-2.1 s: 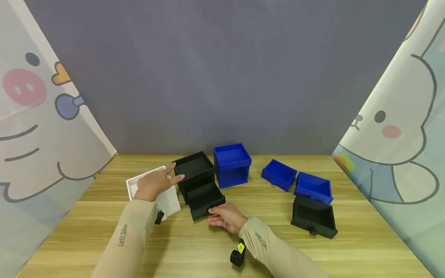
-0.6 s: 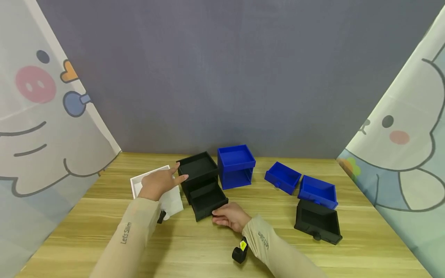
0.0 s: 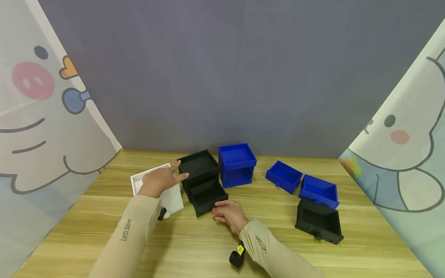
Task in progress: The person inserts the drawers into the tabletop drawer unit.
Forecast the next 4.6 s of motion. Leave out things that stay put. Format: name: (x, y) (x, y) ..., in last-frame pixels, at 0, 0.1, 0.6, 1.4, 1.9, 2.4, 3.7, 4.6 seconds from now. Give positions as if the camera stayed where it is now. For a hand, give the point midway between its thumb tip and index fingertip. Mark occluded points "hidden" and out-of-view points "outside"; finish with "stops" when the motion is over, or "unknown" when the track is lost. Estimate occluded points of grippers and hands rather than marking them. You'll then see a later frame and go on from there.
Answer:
black plastic drawer: (209, 197) (208, 196) (207, 194) (205, 193) (205, 192) (205, 193) (203, 189) (203, 190)
right hand: (211, 212) (210, 212) (209, 208) (206, 206) (206, 205) (208, 204) (204, 198) (203, 197)

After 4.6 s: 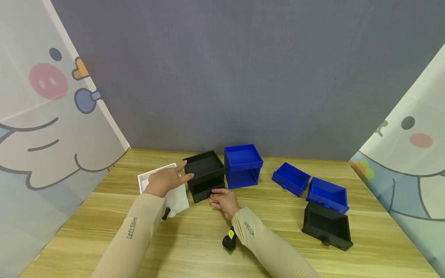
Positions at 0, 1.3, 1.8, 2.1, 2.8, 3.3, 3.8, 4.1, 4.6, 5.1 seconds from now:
black plastic drawer: (327, 226) (327, 226) (327, 226) (327, 226) (327, 226) (326, 225) (326, 224) (325, 221) (320, 220) (306, 216)
right hand: (208, 197) (256, 207) (278, 223) (295, 234) (325, 254) (330, 254) (326, 249) (325, 245) (324, 241) (313, 237)

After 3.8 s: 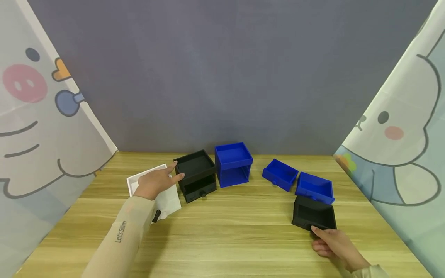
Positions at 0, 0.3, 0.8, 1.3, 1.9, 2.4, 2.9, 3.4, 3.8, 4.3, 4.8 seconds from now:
black plastic drawer: (314, 215) (314, 213) (309, 213) (296, 210) (276, 203) (253, 199) (239, 196) (224, 189) (212, 192) (209, 193) (208, 194)
right hand: (315, 240) (314, 236) (313, 232) (303, 229) (281, 221) (259, 217) (243, 214) (226, 208) (214, 210) (211, 212) (209, 211)

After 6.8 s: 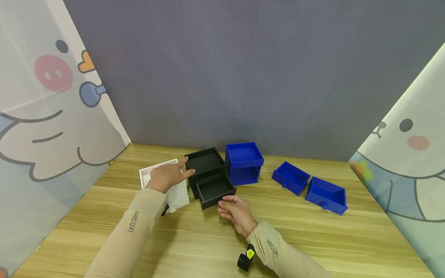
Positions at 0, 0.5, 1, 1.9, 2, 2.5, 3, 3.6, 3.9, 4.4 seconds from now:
black plastic drawer: (216, 190) (214, 188) (214, 187) (211, 183) (211, 182) (210, 182) (210, 181) (209, 181) (209, 181) (213, 180)
right hand: (219, 205) (218, 202) (217, 199) (214, 194) (213, 193) (212, 188) (210, 187) (209, 185) stops

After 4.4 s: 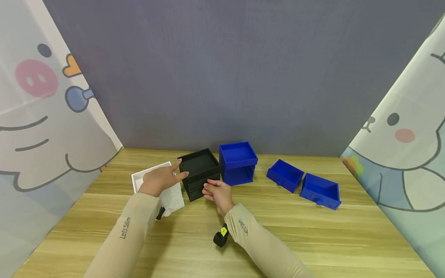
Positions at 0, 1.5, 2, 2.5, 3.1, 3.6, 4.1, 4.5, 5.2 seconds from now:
blue plastic drawer: (285, 175) (285, 175) (285, 172) (285, 172) (283, 180) (267, 188) (254, 192) (250, 187) (245, 185)
left hand: (182, 169) (223, 150) (223, 154) stops
right hand: (203, 186) (281, 186) (280, 184) (279, 183) (280, 191) (269, 204) (256, 209) (252, 203) (246, 201)

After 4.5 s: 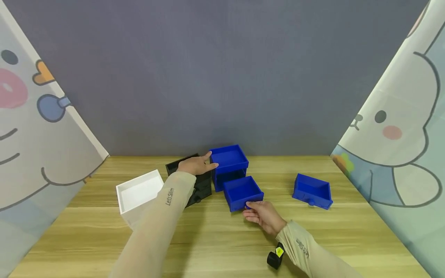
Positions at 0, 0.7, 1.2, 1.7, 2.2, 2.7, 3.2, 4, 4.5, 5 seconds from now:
blue plastic drawer: (243, 193) (237, 191) (234, 191) (235, 191) (234, 189) (234, 189) (233, 189) (232, 185) (230, 183) (230, 181)
right hand: (245, 209) (239, 207) (237, 206) (237, 206) (234, 205) (237, 205) (236, 204) (233, 196) (232, 191) (231, 189)

